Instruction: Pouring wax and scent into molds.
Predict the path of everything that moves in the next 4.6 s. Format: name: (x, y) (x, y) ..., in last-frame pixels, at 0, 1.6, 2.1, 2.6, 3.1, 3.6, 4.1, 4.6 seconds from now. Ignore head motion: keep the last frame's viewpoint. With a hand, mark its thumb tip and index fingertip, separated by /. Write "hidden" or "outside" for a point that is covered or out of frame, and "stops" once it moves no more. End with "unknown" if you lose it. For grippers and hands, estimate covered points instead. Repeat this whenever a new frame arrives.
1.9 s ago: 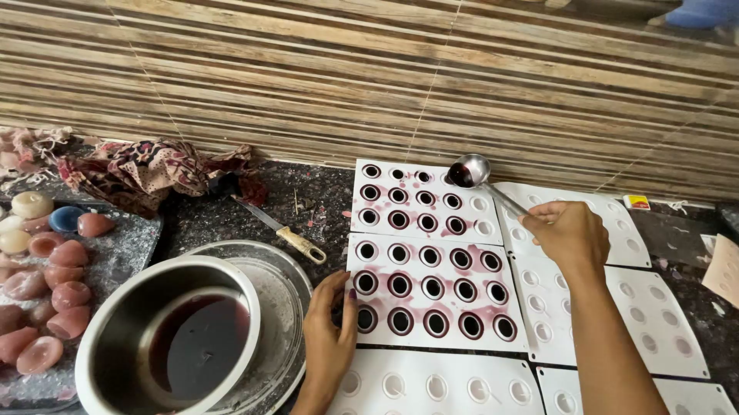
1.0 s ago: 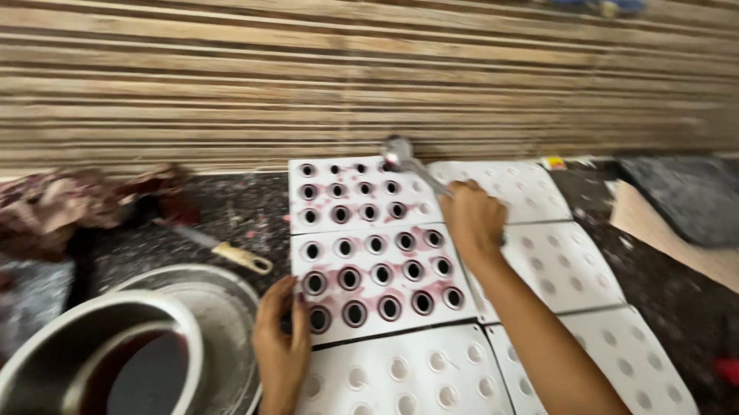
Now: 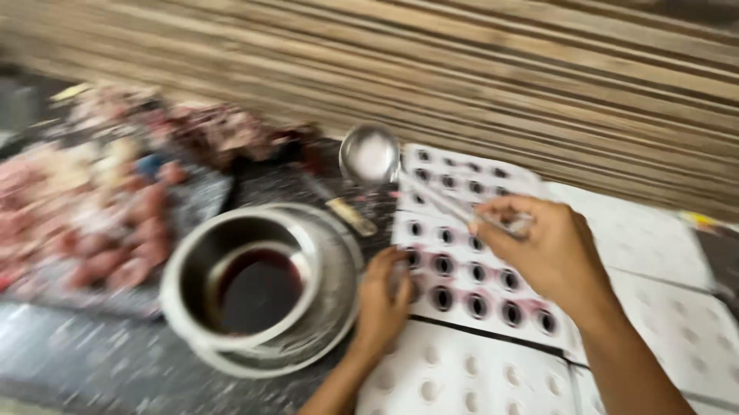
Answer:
steel ladle: (406, 180) (283, 265) (311, 249) (334, 235) (374, 213) (419, 198) (360, 243) (374, 253)
left hand: (404, 275)/(401, 255) (418, 282)/(408, 268) (421, 266)/(417, 257) (415, 273)/(408, 256) (392, 283)/(389, 266) (402, 291)/(398, 273) (409, 300)/(407, 285) (416, 330)/(410, 325)
right hand: (478, 230)/(484, 213) (372, 272)/(369, 261) unknown

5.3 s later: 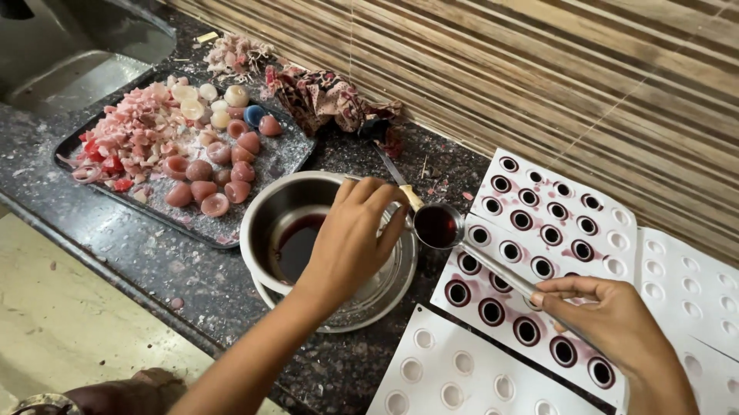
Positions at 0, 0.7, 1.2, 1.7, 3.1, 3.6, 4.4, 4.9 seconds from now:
steel ladle: (466, 247) (618, 246) (687, 260) (684, 268) (686, 231) (341, 225) (305, 256) (360, 228)
left hand: (403, 219)/(403, 204) (452, 303)/(455, 275) (451, 264)/(452, 247) (450, 255)/(454, 242) (454, 260)/(461, 240) (456, 274)/(457, 261) (456, 277)/(452, 248) (450, 267)/(451, 251)
right hand: (537, 297)/(541, 292) (699, 342)/(700, 333) (732, 344)/outside (714, 339)/(725, 343) (711, 318)/(730, 310) (415, 257)/(418, 236) (362, 268)/(371, 257) (438, 268)/(439, 265)

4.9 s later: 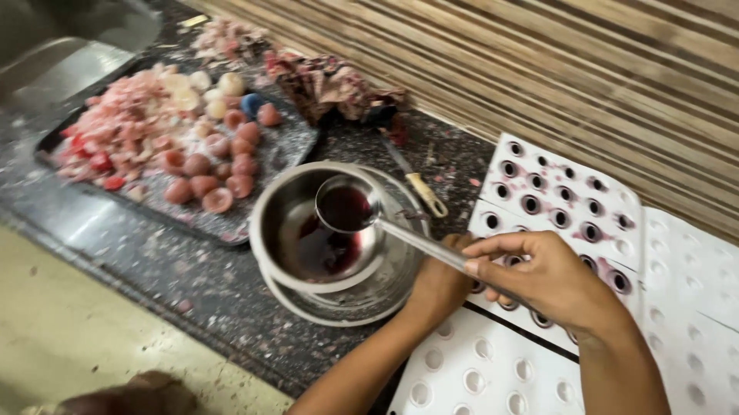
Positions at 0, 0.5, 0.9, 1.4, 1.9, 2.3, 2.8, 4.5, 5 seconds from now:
steel ladle: (386, 225) (634, 233) (689, 259) (692, 266) (695, 262) (690, 257) (696, 231) hidden (471, 211)
steel pot of dark red wax: (320, 227) (320, 227) (320, 227) (320, 227) (320, 227) (320, 227) (320, 227) (320, 227) (333, 212)
left hand: (469, 262)/(470, 245) (475, 262)/(477, 242) (475, 264)/(476, 246) (476, 264)/(476, 246) (475, 265)/(476, 245) (476, 264)/(476, 244) (478, 262)/(478, 243) (245, 224)/(221, 201) (200, 197)/(241, 194)
right hand: (470, 264)/(468, 261) (715, 327)/(709, 316) outside outside outside (734, 316)/outside (732, 285)/(737, 289) unknown

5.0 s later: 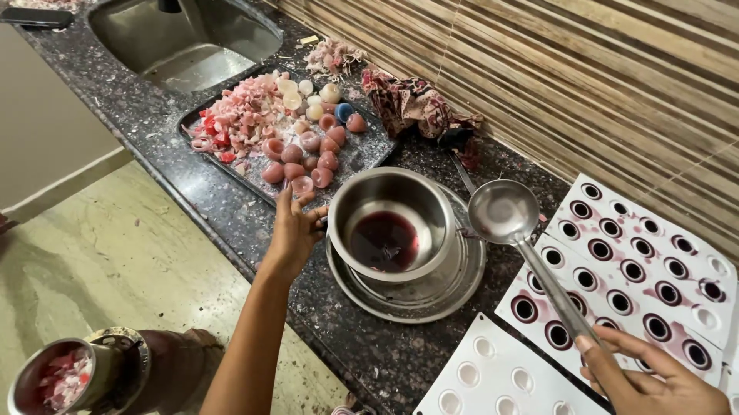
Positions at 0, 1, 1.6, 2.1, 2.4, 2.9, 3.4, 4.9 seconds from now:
steel ladle: (527, 249) (467, 261) (489, 279) (490, 283) (493, 282) (487, 280) (491, 261) outside
steel pot of dark red wax: (391, 224) (445, 240) (460, 244) (467, 246) (473, 247) (468, 244) (433, 237) (489, 245)
left hand: (286, 186)/(316, 192) (346, 181)/(378, 191) (372, 183)/(398, 193) (390, 186)/(412, 194) (400, 188)/(421, 194) (399, 186)/(420, 192) (345, 186)/(365, 194) (533, 349)/(541, 337)
right hand: (583, 354)/(586, 338) (521, 304)/(532, 287) (540, 324)/(548, 313) (537, 333)/(547, 321) (542, 328)/(547, 316) (535, 327)/(540, 316) (550, 330)/(552, 319) outside

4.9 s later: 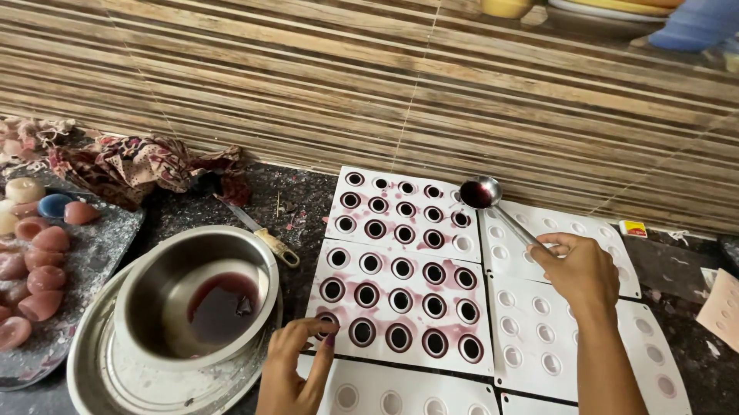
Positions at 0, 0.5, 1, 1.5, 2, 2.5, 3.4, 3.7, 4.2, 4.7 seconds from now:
steel ladle: (501, 212) (497, 207) (492, 203) (487, 201) (483, 203) (508, 187) (263, 270) (276, 272) (292, 306) (280, 300)
steel pot of dark red wax: (197, 297) (197, 297) (197, 297) (197, 297) (197, 297) (197, 297) (221, 278) (238, 285) (229, 305) (232, 311)
left hand: (328, 346)/(331, 330) (319, 349)/(326, 335) (320, 353)/(326, 340) (324, 354)/(327, 338) (323, 355)/(328, 340) (292, 363)/(282, 346) (115, 260)/(161, 265) (168, 246)/(190, 253) (194, 262)/(197, 260) (203, 268)/(198, 251)
right hand: (529, 252)/(539, 246) (527, 244)/(537, 234) (524, 243)/(533, 228) (524, 243)/(527, 230) (528, 248)/(528, 236) (549, 243)/(557, 230) (332, 297)/(340, 276) (338, 294)/(343, 275) (347, 321)/(350, 296) (345, 310)/(342, 296)

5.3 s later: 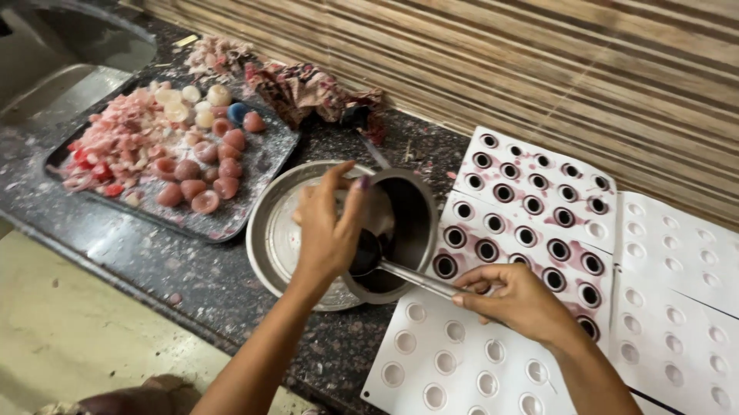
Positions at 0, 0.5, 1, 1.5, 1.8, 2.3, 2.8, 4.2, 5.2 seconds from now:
steel ladle: (388, 265) (527, 229) (684, 264) (671, 268) (667, 266) (659, 268) (652, 238) (422, 239) (405, 256)
steel pot of dark red wax: (383, 235) (352, 228) (370, 230) (370, 230) (370, 230) (370, 230) (370, 230) (391, 238) (390, 236)
left hand: (361, 186)/(350, 167) (285, 178)/(297, 184) (513, 312)/(515, 270) (528, 351)/(536, 335) (512, 351)/(521, 337) (514, 365)/(519, 347) (307, 208)/(290, 188) (365, 195)/(351, 166) (382, 189)/(361, 160)
right hand: (457, 300)/(460, 290) (601, 315)/(593, 297) (723, 344)/(735, 339) (703, 339)/(717, 340) (697, 337)/(717, 332) (685, 343)/(706, 333) (672, 317)/(696, 312) (513, 260)/(484, 244) (476, 262)/(473, 250)

